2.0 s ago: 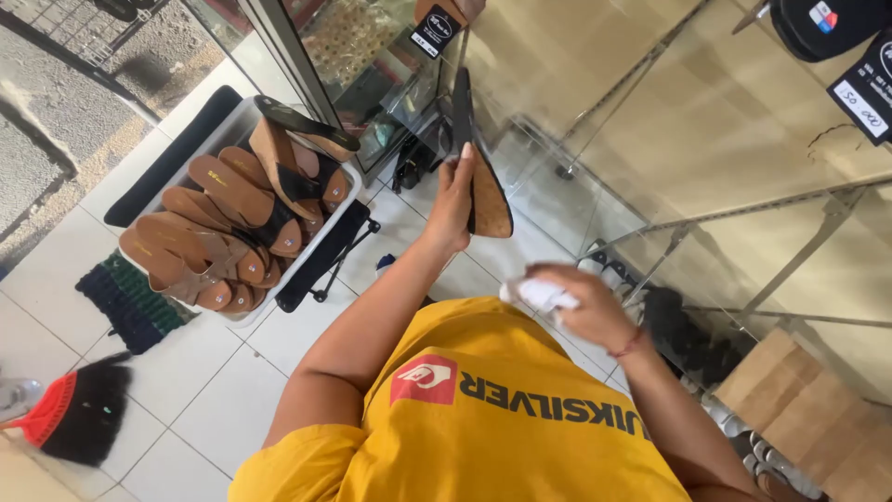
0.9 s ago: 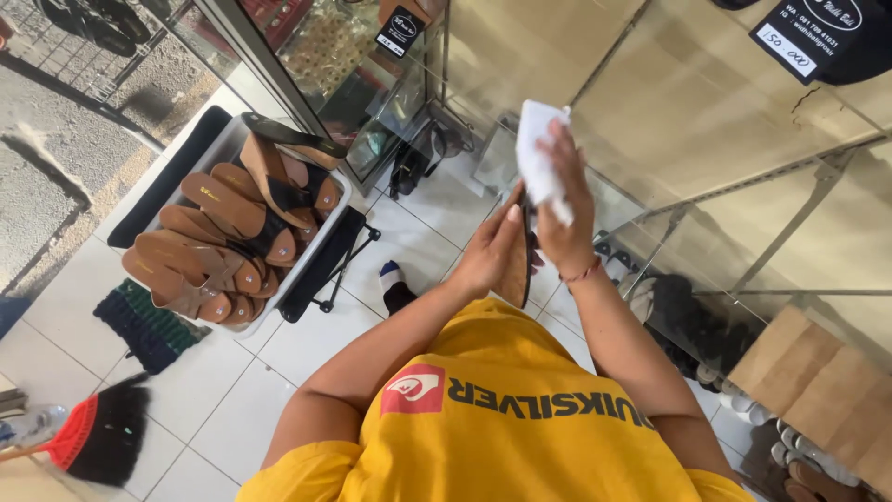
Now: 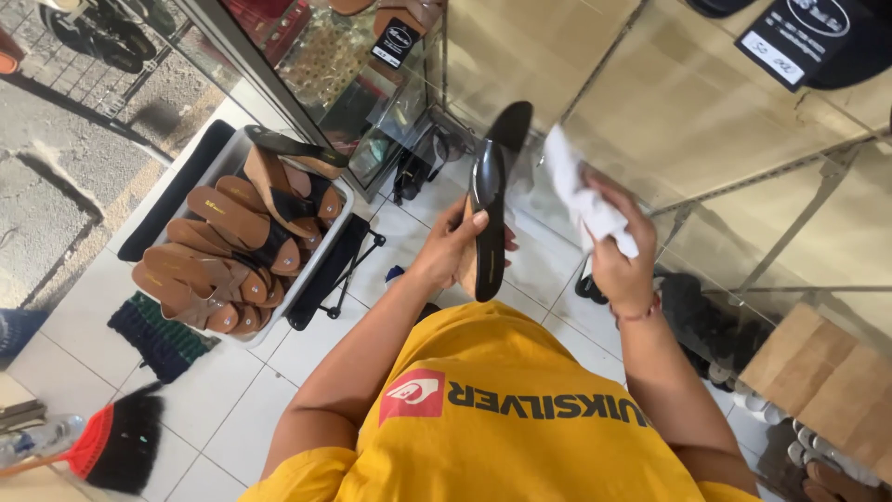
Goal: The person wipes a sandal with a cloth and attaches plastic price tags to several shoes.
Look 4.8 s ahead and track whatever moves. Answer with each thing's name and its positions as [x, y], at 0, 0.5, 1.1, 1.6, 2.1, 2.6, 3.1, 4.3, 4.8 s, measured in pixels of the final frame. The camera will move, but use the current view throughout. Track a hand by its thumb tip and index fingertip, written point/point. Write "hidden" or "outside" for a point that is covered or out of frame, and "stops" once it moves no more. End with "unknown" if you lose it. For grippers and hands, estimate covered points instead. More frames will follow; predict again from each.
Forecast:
black wedge sandal with clear strap: [493, 198] [494, 221] [491, 205] [488, 191] [476, 214] [472, 268] [465, 283] [459, 180] [458, 150]
white cloth: [588, 198] [558, 207] [534, 188] [487, 253] [500, 268] [554, 235] [542, 256] [474, 262] [491, 180]
left hand: [484, 216]/[496, 205] [477, 227]/[499, 227] [456, 210]/[501, 210] [445, 202]/[488, 204] [436, 207]/[482, 221] [450, 231]/[476, 254] [458, 245]/[475, 275] [436, 190]/[463, 199] [467, 162]/[498, 159]
right hand: [588, 212]/[588, 180] [577, 236]/[542, 218] [526, 212]/[542, 165] [487, 306]/[475, 264] [512, 299]/[481, 267] [574, 261]/[540, 250] [562, 290]/[540, 293] [492, 293]/[469, 254] [484, 211]/[478, 176]

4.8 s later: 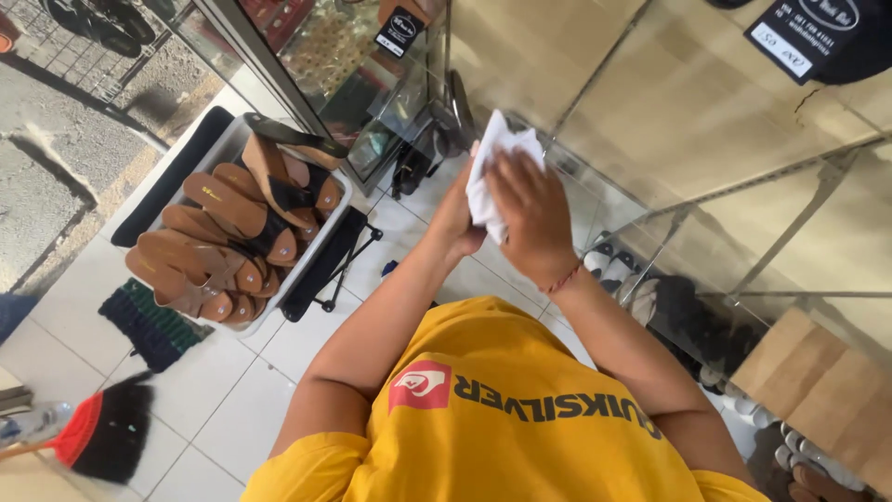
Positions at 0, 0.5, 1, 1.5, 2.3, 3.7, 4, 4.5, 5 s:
black wedge sandal with clear strap: [466, 139] [442, 153] [470, 168] [464, 182] [481, 229] [518, 227] [526, 244] [489, 195] [515, 215]
white cloth: [499, 170] [534, 217] [554, 195] [558, 189] [497, 210] [539, 215] [531, 213] [484, 266] [518, 204]
left hand: [475, 152]/[506, 150] [405, 155]/[458, 153] [461, 192]/[483, 196] [450, 193]/[478, 192] [487, 220]/[516, 227] [504, 220]/[534, 239] [514, 234]/[533, 253] [471, 196]/[480, 198] [490, 210]/[496, 193]
right hand: [492, 202]/[486, 166] [537, 226]/[529, 206] [556, 228]/[548, 188] [568, 200]/[571, 175] [505, 247]/[487, 220] [541, 253]/[536, 211] [556, 211]/[545, 215] [491, 304]/[474, 276] [511, 216]/[510, 190]

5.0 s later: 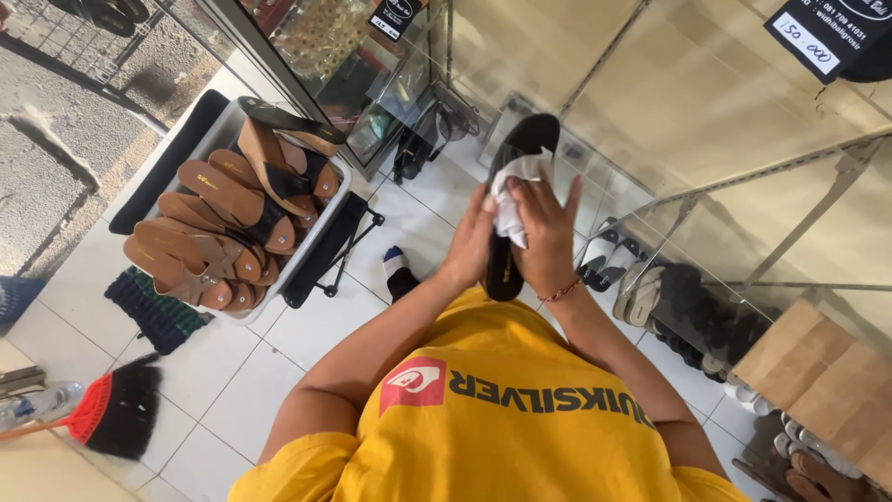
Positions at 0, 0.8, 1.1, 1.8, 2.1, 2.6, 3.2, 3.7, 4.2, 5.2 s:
black wedge sandal with clear strap: [513, 206] [504, 206] [496, 190] [516, 234] [518, 211] [469, 174] [485, 190] [486, 193] [495, 187] [507, 196]
white cloth: [516, 195] [503, 183] [492, 191] [520, 162] [499, 192] [556, 252] [580, 232] [495, 267] [494, 232] [508, 229]
left hand: [487, 201]/[494, 183] [475, 188]/[503, 204] [461, 182]/[483, 194] [502, 210]/[514, 214] [500, 209]/[509, 210] [426, 160]/[470, 167] [443, 176]/[476, 193] [447, 179]/[472, 198] [458, 184]/[490, 208] [470, 184]/[495, 207]
right hand: [508, 208]/[507, 181] [498, 201]/[504, 172] [487, 229]/[483, 195] [506, 195]/[502, 166] [497, 214]/[490, 191] [542, 253]/[529, 234] [582, 223]/[566, 203] [502, 295]/[490, 272] [496, 269]/[479, 242] [498, 257]/[498, 215]

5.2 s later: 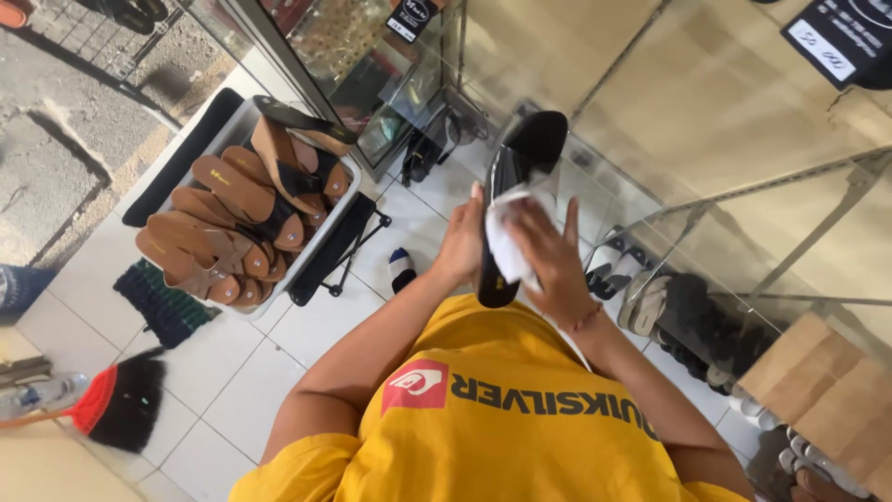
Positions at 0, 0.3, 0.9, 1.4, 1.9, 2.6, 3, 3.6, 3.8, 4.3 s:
black wedge sandal with clear strap: [511, 202] [512, 189] [490, 166] [477, 175] [505, 173] [481, 150] [509, 229] [515, 206] [525, 213] [512, 212]
white cloth: [513, 234] [517, 170] [526, 162] [522, 255] [537, 180] [545, 252] [541, 158] [554, 196] [572, 158] [552, 168]
left hand: [476, 190]/[500, 213] [479, 179]/[510, 197] [473, 157]/[497, 158] [450, 146]/[489, 160] [512, 174]/[518, 168] [494, 179]/[473, 142] [491, 209]/[529, 226] [496, 190]/[516, 191] [516, 203]/[524, 204] [502, 197]/[510, 195]
right hand: [503, 262]/[503, 220] [510, 193]/[512, 151] [529, 208]/[514, 166] [514, 280]/[495, 263] [536, 202]/[531, 158] [558, 246]/[545, 229] [542, 182]/[536, 152] [554, 221]/[566, 183] [560, 189]/[568, 145] [544, 192]/[546, 155]

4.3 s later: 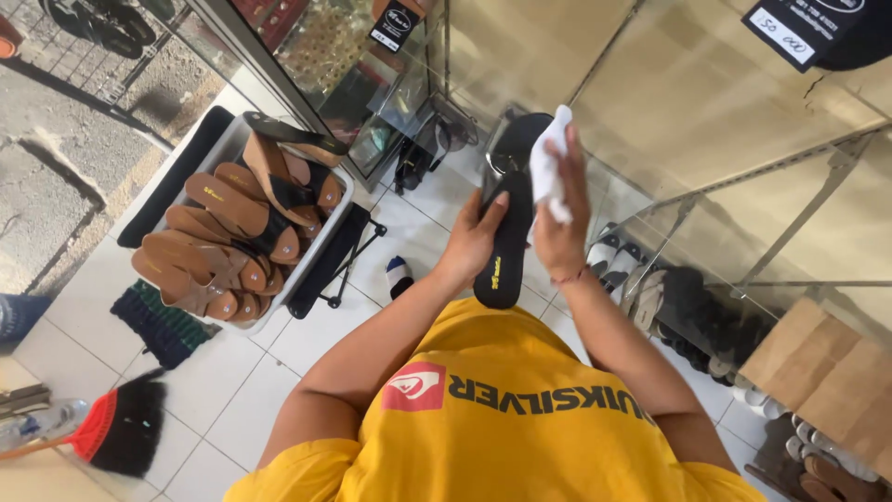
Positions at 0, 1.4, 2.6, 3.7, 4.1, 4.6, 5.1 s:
black wedge sandal with clear strap: [511, 209] [498, 218] [466, 169] [407, 77] [470, 132] [557, 50] [560, 55]
white cloth: [551, 165] [604, 177] [456, 136] [470, 168] [480, 147] [528, 93] [530, 97]
left hand: [501, 194]/[509, 192] [476, 204]/[472, 196] [435, 136]/[458, 152] [382, 85]/[370, 39] [431, 153]/[397, 74] [496, 150]/[480, 91] [513, 153]/[489, 99]
right hand: [542, 188]/[544, 152] [601, 185]/[597, 153] [454, 153]/[456, 114] [477, 170]/[474, 141] [479, 145]/[469, 121] [535, 93]/[532, 70] [539, 101]/[536, 67]

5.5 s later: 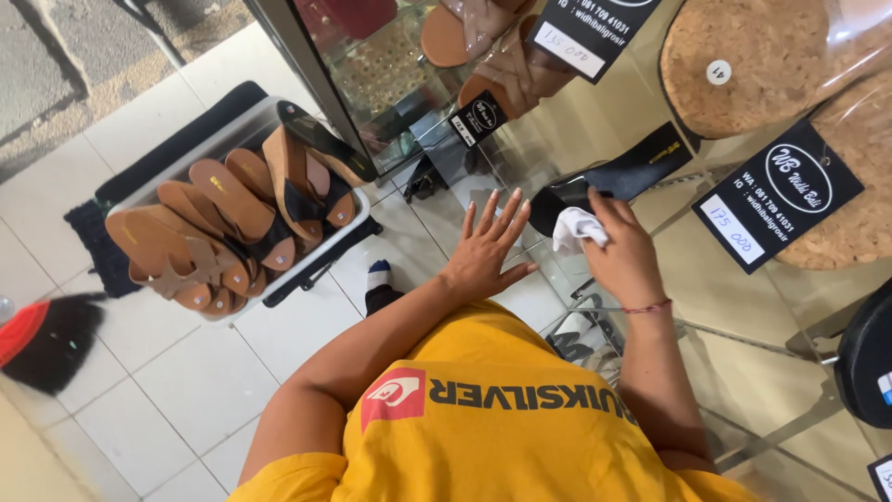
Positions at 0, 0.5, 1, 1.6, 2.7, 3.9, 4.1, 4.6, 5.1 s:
white cloth: [576, 229] [553, 240] [393, 263] [326, 140] [315, 266] [504, 387] [525, 321] [528, 244] [489, 271]
black wedge sandal with toe sticker: [328, 142] [328, 142] [328, 142] [315, 147] [347, 203] [529, 271] [532, 271] [518, 242] [509, 206]
left hand: [536, 269]/[527, 207] [479, 262]/[465, 208] [361, 271]/[378, 263] [275, 244]/[258, 232] [321, 217]/[363, 234] [491, 275]/[519, 289] [493, 271]/[519, 280] [503, 247]/[509, 234] [497, 210]/[515, 219]
right hand: [585, 237]/[588, 193] [549, 267]/[544, 215] [391, 257]/[382, 251] [320, 139]/[320, 131] [322, 290]/[312, 265] [482, 397]/[490, 391] [506, 344]/[512, 327] [499, 283]/[509, 246] [475, 306]/[470, 275]

